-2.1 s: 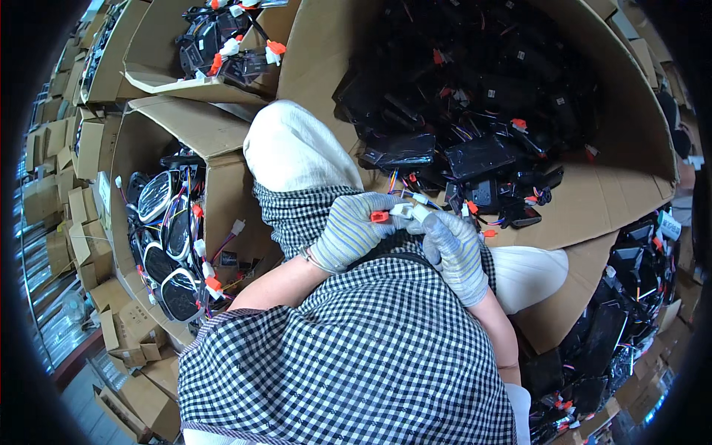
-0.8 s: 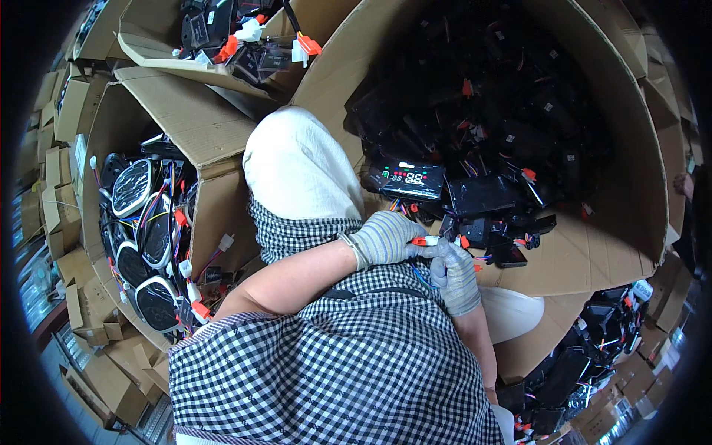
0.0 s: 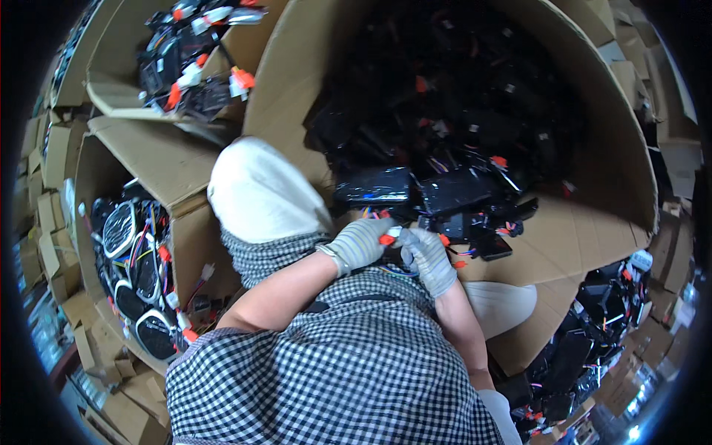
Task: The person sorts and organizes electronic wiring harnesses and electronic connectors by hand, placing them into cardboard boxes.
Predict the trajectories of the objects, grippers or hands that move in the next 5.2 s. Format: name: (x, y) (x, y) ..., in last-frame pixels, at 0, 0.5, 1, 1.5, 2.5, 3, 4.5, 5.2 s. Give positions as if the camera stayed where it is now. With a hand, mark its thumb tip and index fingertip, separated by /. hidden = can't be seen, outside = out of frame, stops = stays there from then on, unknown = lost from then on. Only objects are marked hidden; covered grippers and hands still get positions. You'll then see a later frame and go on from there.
bunch of wiring harnesses with red and white connectors: (388, 237) (379, 220) (395, 259) (362, 246) (370, 239) (372, 237) (347, 191) (348, 198)
multicolored test cable with white plug: (405, 235) (438, 187) (426, 212) (407, 249) (388, 250) (380, 249) (404, 246) hidden
left hand: (382, 243)/(390, 230) (396, 224)/(399, 216) (409, 265)/(421, 229) (389, 251)/(394, 241) (389, 248)/(391, 235) (391, 249)/(393, 233) (370, 189)/(377, 180) (364, 205)/(372, 194)
right hand: (403, 232)/(396, 239) (464, 146)/(452, 141) (381, 270)/(380, 257) (413, 260)/(406, 261) (388, 253)/(380, 253) (380, 249)/(375, 251) (410, 251)/(410, 248) (407, 241)/(403, 234)

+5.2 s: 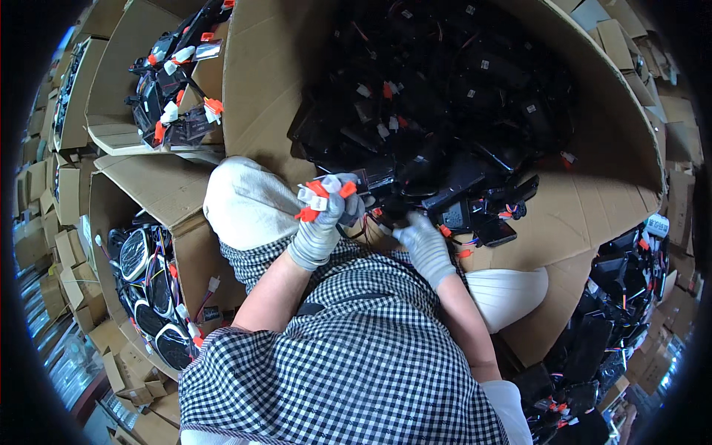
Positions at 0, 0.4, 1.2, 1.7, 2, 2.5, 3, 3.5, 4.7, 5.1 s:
bunch of wiring harnesses with red and white connectors: (324, 198) (356, 214) (369, 231) (371, 241) (366, 257) (364, 253) (371, 244) (351, 222) (353, 217) (347, 223)
multicolored test cable with white plug: hidden hidden (424, 235) (406, 235) (387, 267) (385, 262) (394, 244) (411, 216) (417, 252) (403, 260)
left hand: (336, 202)/(349, 192) (372, 223)/(382, 212) (382, 234)/(380, 229) (381, 242)/(381, 235) (382, 261)/(381, 256) (375, 261)/(374, 254) (388, 260)/(389, 246) (358, 226)/(369, 213) (378, 219)/(381, 221) (370, 222)/(374, 222)
right hand: (402, 235)/(398, 229) (370, 152)/(369, 149) (437, 235)/(418, 245) (412, 239)/(411, 239) (392, 273)/(395, 276) (392, 266)/(392, 266) (407, 248)/(405, 248) (429, 144)/(436, 139) (454, 207)/(451, 208) (421, 227)/(430, 232)

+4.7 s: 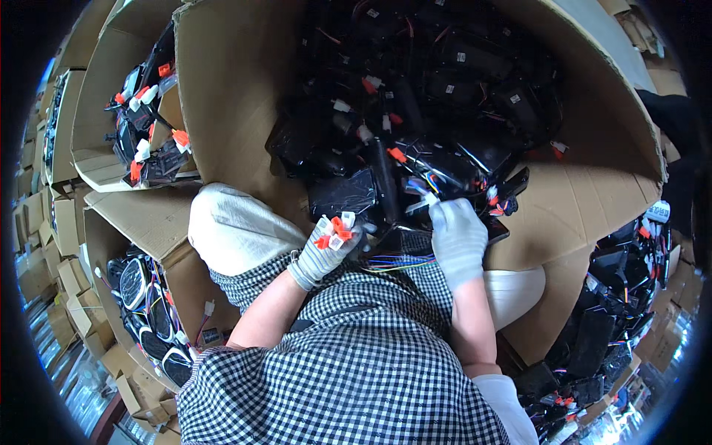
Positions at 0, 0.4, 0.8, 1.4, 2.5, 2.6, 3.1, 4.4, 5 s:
bunch of wiring harnesses with red and white connectors: (336, 231) (331, 238) (320, 219) (342, 237) (371, 260) (373, 262) (373, 260) (328, 212) (317, 210)
multicolored test cable with white plug: (405, 261) (391, 271) (389, 269) (386, 266) (393, 278) (395, 280) (396, 278) (391, 280) (399, 257)
left hand: (362, 232)/(365, 233) (354, 235)/(359, 234) (346, 212)/(353, 192) (356, 233)/(359, 223) (375, 267)/(384, 250) (374, 269)/(384, 252) (377, 271)/(386, 250) (347, 223)/(354, 210) (338, 220)/(340, 206)
right hand: (440, 212)/(438, 213) (407, 236)/(417, 240) (362, 265)/(365, 260) (397, 226)/(395, 245) (402, 244)/(386, 249) (403, 246)/(387, 251) (402, 246)/(390, 254) (415, 249)/(395, 250) (474, 200)/(467, 225)

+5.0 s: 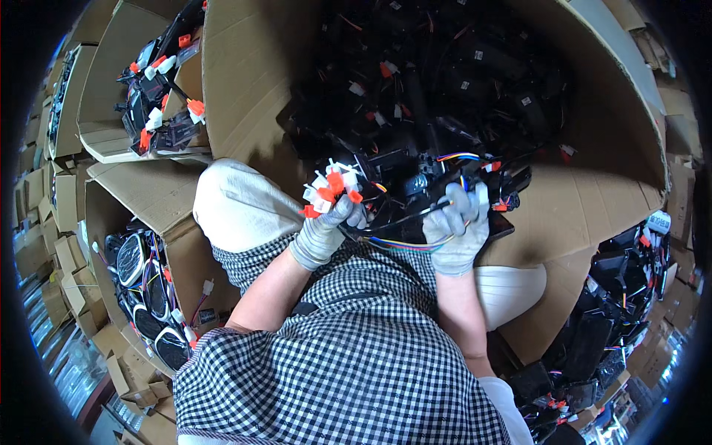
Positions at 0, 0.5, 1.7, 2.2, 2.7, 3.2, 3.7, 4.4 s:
bunch of wiring harnesses with red and white connectors: (333, 190) (353, 206) (363, 237) (364, 226) (351, 209) (352, 201) (334, 191) (360, 220)
multicolored test cable with white plug: (409, 245) (405, 281) (387, 268) (383, 267) (418, 253) (439, 229) (363, 257) (405, 242)
left hand: (354, 201)/(355, 188) (364, 206)/(378, 191) (371, 218)/(368, 200) (365, 240)/(368, 229) (356, 221)/(363, 209) (376, 209)/(370, 212) (356, 203)/(364, 193) (378, 241)/(377, 224)
right hand: (487, 194)/(479, 218) (438, 255)/(421, 254) (402, 225)/(398, 238) (389, 228)/(383, 248) (465, 219)/(452, 222) (484, 183)/(479, 180) (376, 260)/(383, 259) (413, 234)/(418, 235)

